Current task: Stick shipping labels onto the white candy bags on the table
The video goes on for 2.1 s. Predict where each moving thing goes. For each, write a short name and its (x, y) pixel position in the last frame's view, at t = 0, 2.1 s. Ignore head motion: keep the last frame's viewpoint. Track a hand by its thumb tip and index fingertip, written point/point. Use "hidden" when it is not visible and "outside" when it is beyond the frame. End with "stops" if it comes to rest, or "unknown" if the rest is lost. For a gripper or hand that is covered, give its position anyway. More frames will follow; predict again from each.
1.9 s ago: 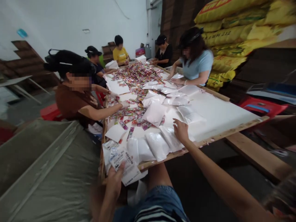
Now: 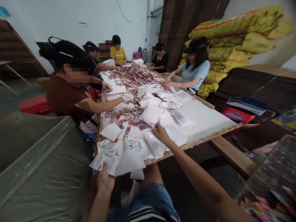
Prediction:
white candy bag: (152, 115) (153, 107)
right hand: (155, 129)/(155, 128) (158, 111)/(157, 113)

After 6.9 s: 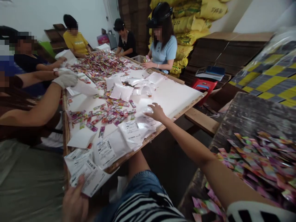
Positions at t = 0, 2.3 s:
white candy bag: (146, 111) (152, 113)
right hand: (144, 115)/(147, 109) (156, 101)/(157, 102)

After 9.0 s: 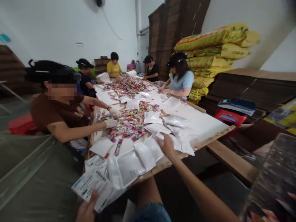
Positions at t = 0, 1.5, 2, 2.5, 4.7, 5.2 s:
strip of shipping labels: (95, 187) (105, 184) (99, 186) (93, 187) hidden (113, 178)
left hand: (98, 186)/(102, 183) (107, 182)/(115, 176) unknown
right hand: (156, 140)/(158, 131) (117, 200)/(115, 204) (145, 150)/(144, 142) (161, 124)/(160, 119) (130, 154)/(132, 144) unknown

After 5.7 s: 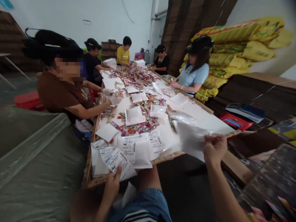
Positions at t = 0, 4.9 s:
right hand: (203, 135)/(208, 134) (181, 138)/(177, 131)

